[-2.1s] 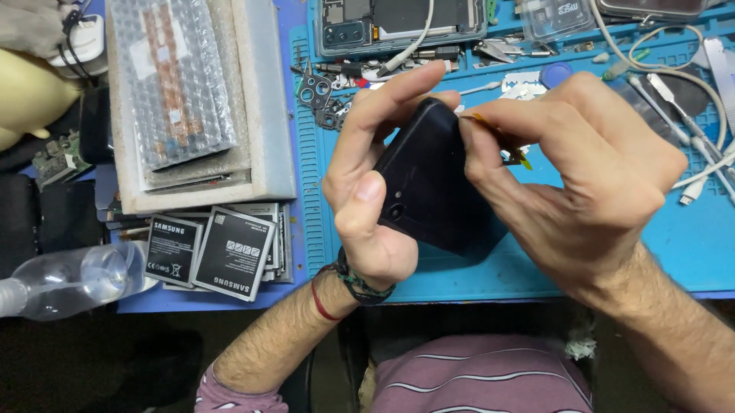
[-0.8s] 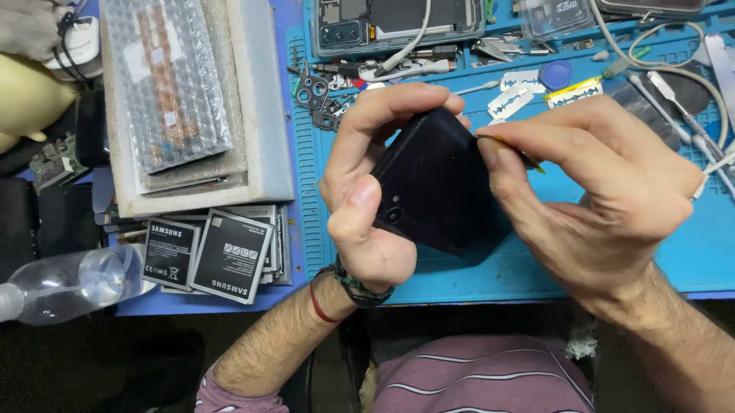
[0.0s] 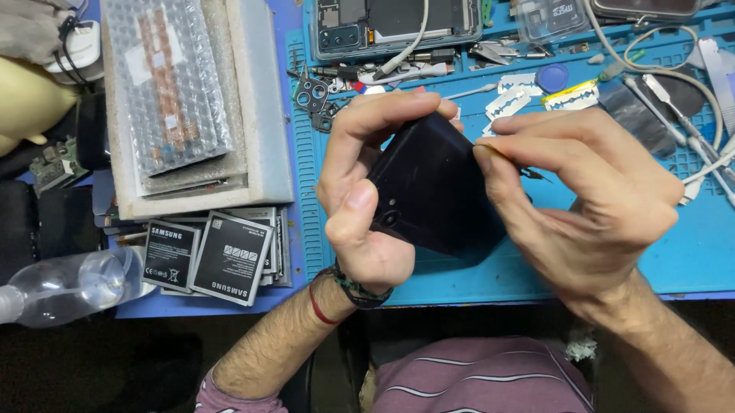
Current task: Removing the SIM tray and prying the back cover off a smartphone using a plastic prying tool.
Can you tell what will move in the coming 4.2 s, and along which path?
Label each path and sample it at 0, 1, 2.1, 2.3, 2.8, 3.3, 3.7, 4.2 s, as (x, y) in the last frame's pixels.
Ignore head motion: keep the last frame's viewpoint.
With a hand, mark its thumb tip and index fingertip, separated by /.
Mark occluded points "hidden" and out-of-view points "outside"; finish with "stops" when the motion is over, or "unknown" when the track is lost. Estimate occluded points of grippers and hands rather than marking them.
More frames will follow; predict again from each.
black smartphone: (435, 190) (435, 190) (444, 194) (445, 193) (461, 188) (453, 191) stops
thin prying blade wrapped in amber tape: (514, 164) (508, 146) (515, 156) (516, 163) (546, 184) (523, 166) (526, 176) (528, 179)
left hand: (365, 190)/(422, 107) (373, 192)/(430, 107) (377, 195)/(436, 113) (373, 196)/(431, 115) (376, 192)/(427, 114) (376, 200)/(431, 121) (376, 209)/(437, 134) (375, 209)/(435, 131)
right hand: (489, 136)/(494, 142) (474, 107)/(486, 128) (482, 122)/(498, 142) (482, 130)/(492, 146) (518, 154)/(527, 160) (487, 145)/(504, 145) (489, 147)/(510, 150) (497, 143)/(507, 152)

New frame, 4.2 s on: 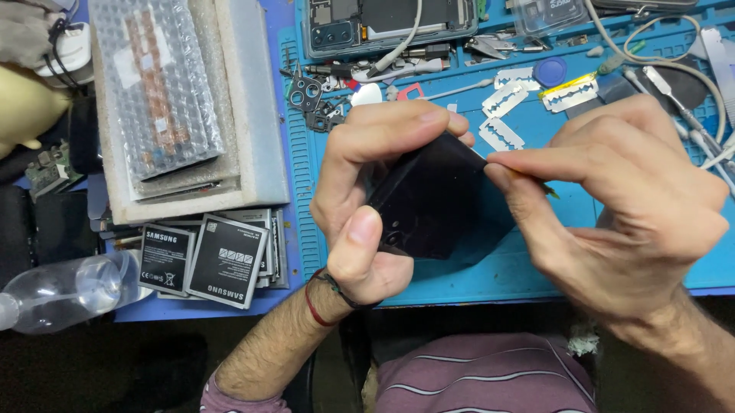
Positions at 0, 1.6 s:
black smartphone: (443, 200) (459, 186)
thin prying blade wrapped in amber tape: (526, 178) (540, 187)
left hand: (366, 215)/(428, 132) (368, 180)/(411, 99)
right hand: (494, 142)/(504, 151) (518, 174)/(523, 181)

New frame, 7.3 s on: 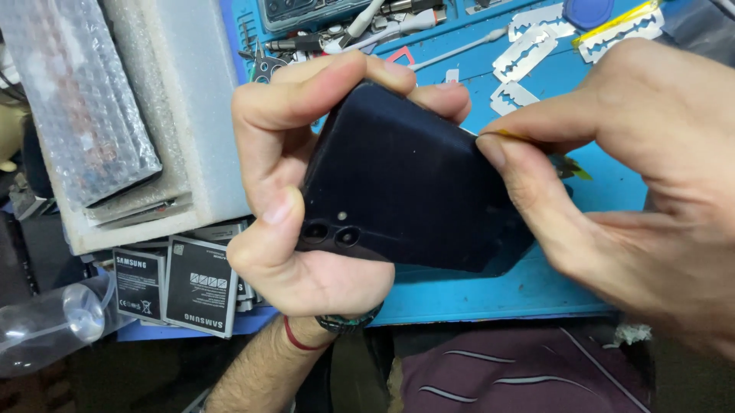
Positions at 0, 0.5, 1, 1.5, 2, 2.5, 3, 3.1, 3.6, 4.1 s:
black smartphone: (411, 186) (410, 183) (424, 181) (425, 178) (422, 180) (419, 175) (414, 176) (417, 175) (436, 183) (423, 189)
thin prying blade wrapped in amber tape: hidden hidden (562, 175) (585, 189) (593, 197) (597, 197) (667, 127) (624, 151) (588, 176) (577, 177)
left hand: (290, 199)/(345, 81) (285, 197)/(336, 85) (290, 191)/(341, 76) (288, 183)/(342, 70) (290, 187)/(340, 72) (285, 180)/(335, 61) (282, 175)/(335, 60) (287, 177)/(340, 57) (299, 188)/(348, 67) (290, 197)/(345, 81)

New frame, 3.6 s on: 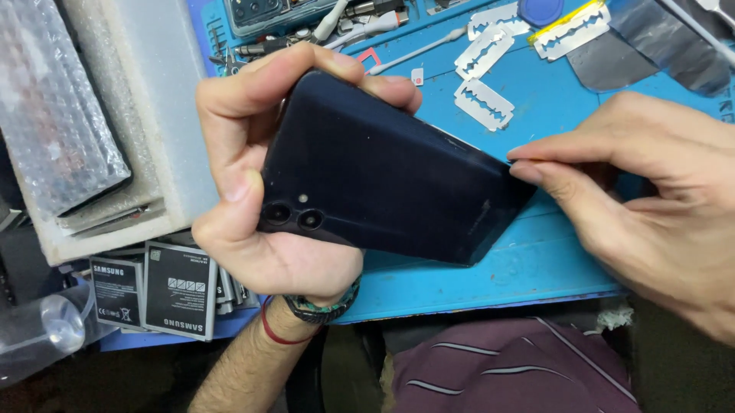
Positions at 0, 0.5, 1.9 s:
black smartphone: (388, 174) (372, 180) (371, 179)
thin prying blade wrapped in amber tape: (546, 165) (536, 166) (510, 145)
right hand: (518, 148)/(517, 149) (512, 156)/(513, 156) (485, 121)/(497, 144)

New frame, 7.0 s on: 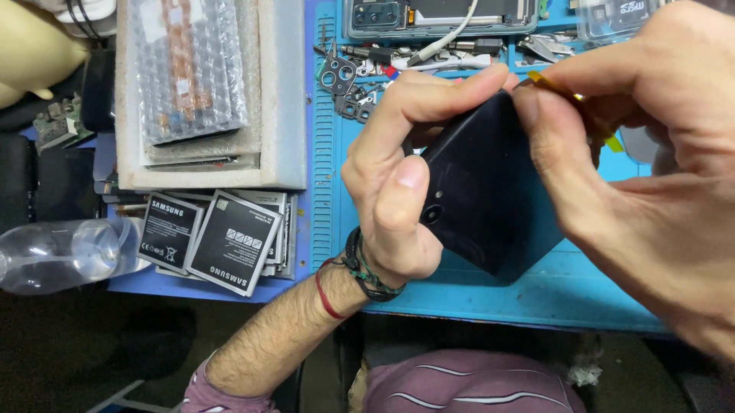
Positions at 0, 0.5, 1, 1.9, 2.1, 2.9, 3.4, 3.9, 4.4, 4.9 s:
black smartphone: (491, 189) (492, 191) (502, 194) (522, 189) (525, 184) (520, 190) (522, 190) (535, 184) (529, 183) (521, 186)
thin prying blade wrapped in amber tape: hidden hidden (583, 162) (605, 211) (602, 204) (594, 181) (597, 175) (609, 202) (605, 199) (594, 176)
left hand: (418, 166)/(486, 83) (417, 160)/(487, 89) (423, 162)/(493, 92) (434, 137)/(499, 81) (446, 129)/(495, 78) (447, 139)/(496, 85) (447, 142)/(497, 83) (456, 140)/(499, 83) (444, 135)/(489, 87) (440, 140)/(488, 85)

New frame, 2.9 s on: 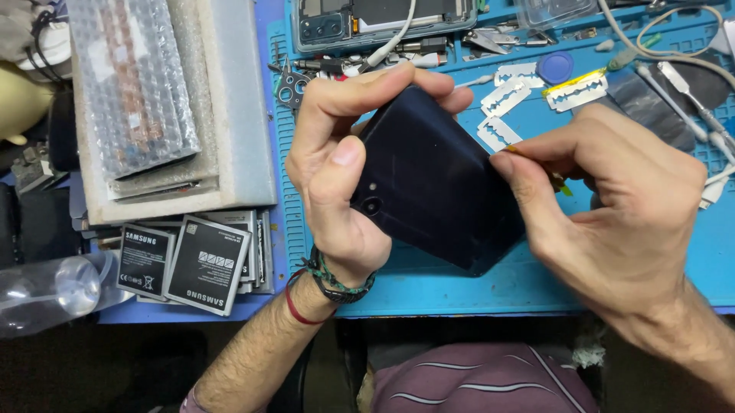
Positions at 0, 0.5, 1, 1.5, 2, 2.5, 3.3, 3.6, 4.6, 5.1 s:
black smartphone: (436, 184) (437, 184) (450, 176) (448, 175) (439, 179) (448, 174) (455, 168) (452, 167) (439, 175) (450, 173)
thin prying blade wrapped in amber tape: (534, 164) (534, 158) (554, 183) (548, 181) (531, 159) (555, 196) (555, 189) (550, 191) (529, 159) (556, 191)
left hand: (356, 143)/(402, 86) (354, 145)/(401, 83) (362, 143)/(406, 83) (355, 139)/(398, 87) (351, 144)/(396, 86) (358, 141)/(403, 83) (363, 129)/(404, 70) (362, 129)/(402, 69) (356, 140)/(402, 81) (363, 138)/(409, 81)
right hand: (508, 142)/(522, 165) (503, 134)/(518, 162) (526, 167)/(538, 180) (519, 155)/(534, 180) (499, 136)/(516, 162) (533, 179)/(543, 192) (545, 183)/(551, 184) (539, 179)/(549, 190) (507, 128)/(511, 152) (538, 173)/(542, 190)

